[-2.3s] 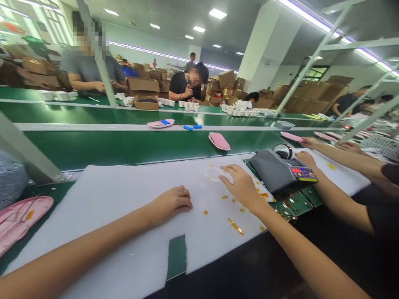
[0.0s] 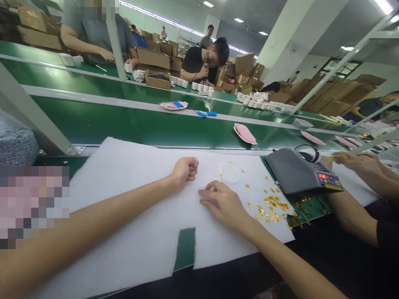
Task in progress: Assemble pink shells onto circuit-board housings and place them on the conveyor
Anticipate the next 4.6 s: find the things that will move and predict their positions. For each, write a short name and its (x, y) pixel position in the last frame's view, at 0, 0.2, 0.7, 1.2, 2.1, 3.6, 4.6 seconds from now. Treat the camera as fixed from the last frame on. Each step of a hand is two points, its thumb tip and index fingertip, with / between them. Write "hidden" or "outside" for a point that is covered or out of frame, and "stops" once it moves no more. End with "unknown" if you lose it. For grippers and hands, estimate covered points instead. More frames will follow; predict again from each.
left hand: (195, 170)/(193, 168) (201, 176)/(197, 179) (226, 178)/(209, 183) (225, 190)/(213, 196) (274, 192)/(262, 200) (263, 180)/(250, 191) (261, 182)/(255, 193)
right hand: (207, 199)/(200, 194) (204, 202)/(203, 207) (217, 190)/(209, 187) (260, 206)/(257, 198) (273, 203)/(268, 208) (290, 198)/(286, 189) (260, 195)/(252, 198)

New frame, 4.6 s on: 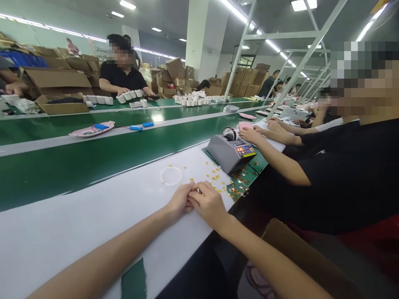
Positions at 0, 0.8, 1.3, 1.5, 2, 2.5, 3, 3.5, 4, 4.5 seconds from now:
left hand: (194, 180)/(191, 193) (191, 180)/(184, 194) (192, 180)/(183, 195) (191, 180)/(182, 194) (195, 182)/(185, 197) (192, 177)/(183, 191) (195, 177)/(184, 190) (198, 177)/(185, 190) (201, 185)/(204, 188) (194, 183)/(198, 185)
right hand: (190, 195)/(186, 201) (213, 177)/(210, 180) (215, 180)/(214, 183) (214, 181)/(212, 184) (220, 180)/(219, 183) (213, 199)/(210, 192) (255, 190)/(254, 203) (240, 192)/(242, 203) (200, 198)/(200, 204) (235, 191)/(234, 180)

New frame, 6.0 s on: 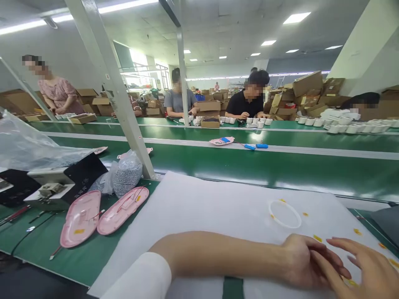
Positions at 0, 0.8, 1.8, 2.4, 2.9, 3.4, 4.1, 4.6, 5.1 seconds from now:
pink oval shell with red wires: hidden hidden hidden hidden hidden outside (239, 229) (224, 223) (250, 233)
pink housing with circuit board and blue battery: hidden hidden hidden hidden hidden hidden (156, 155) (175, 169) (206, 193)
left hand: (315, 252)/(335, 256) (380, 232)/(378, 245) unknown
right hand: (315, 247)/(324, 236) outside unknown

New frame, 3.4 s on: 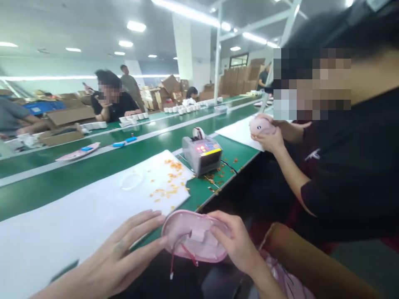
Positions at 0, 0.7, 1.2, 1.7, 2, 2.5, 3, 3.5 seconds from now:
pink oval shell with red wires: (195, 237) (122, 229) (103, 239) (133, 223) (143, 216) (141, 210) (108, 236) (89, 234)
pink housing with circuit board and blue battery: hidden outside outside outside outside outside outside (36, 288)
left hand: (132, 247)/(160, 241) outside unknown
right hand: (211, 228)/(203, 224) (88, 218)/(88, 218) (93, 214)/(89, 214) (114, 208)/(110, 213) (113, 208)/(109, 206) (94, 223)/(90, 209) (32, 263)/(32, 242) outside

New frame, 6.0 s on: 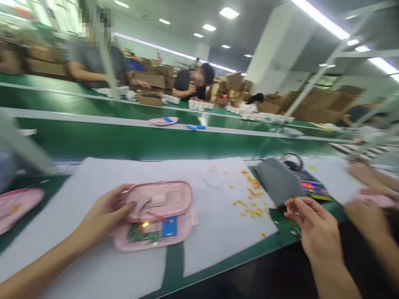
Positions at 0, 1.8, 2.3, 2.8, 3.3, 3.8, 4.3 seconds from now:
pink oval shell with red wires: hidden hidden hidden (150, 192) (144, 187) (139, 186) (148, 187)
small amber tape piece: hidden hidden hidden (236, 188) (100, 202) (98, 205) (96, 207)
right hand: (287, 199)/(288, 201) (329, 185)/(329, 188) (319, 193)/(310, 201) (235, 192)/(231, 194) (112, 215)/(119, 221) (104, 215)/(115, 222) (140, 201)/(153, 199)

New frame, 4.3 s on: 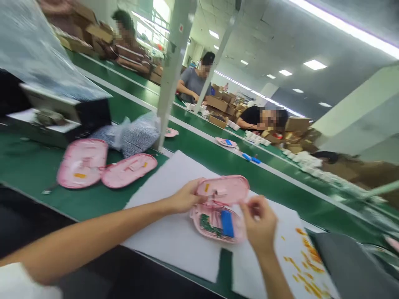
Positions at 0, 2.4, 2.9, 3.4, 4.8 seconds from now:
pink oval shell with red wires: (223, 191) hidden hidden (270, 179) (270, 179)
pink oval shell with red wires: hidden outside outside outside (253, 226)
pink housing with circuit board and blue battery: (169, 133) hidden hidden hidden (255, 253)

